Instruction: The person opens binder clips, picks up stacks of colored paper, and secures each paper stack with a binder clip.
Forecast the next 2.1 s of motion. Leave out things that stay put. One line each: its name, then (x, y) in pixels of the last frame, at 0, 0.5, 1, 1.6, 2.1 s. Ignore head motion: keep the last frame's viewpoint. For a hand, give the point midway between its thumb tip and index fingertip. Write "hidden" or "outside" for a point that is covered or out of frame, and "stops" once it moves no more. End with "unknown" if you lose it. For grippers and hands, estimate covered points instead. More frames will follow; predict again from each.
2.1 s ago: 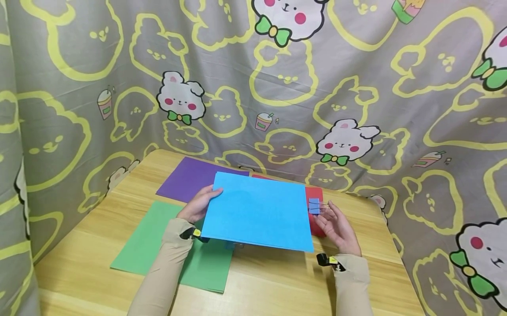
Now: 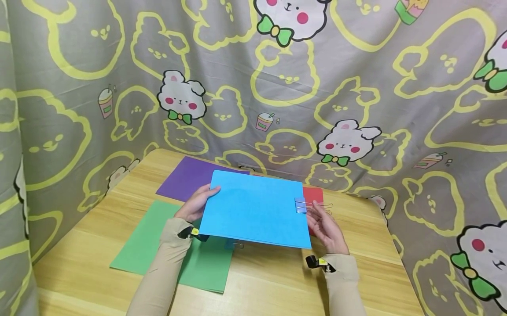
blue paper stack: (256, 208) (256, 208) (258, 208) (266, 212) hidden
left hand: (222, 188) (222, 188) (224, 189) (231, 193) unknown

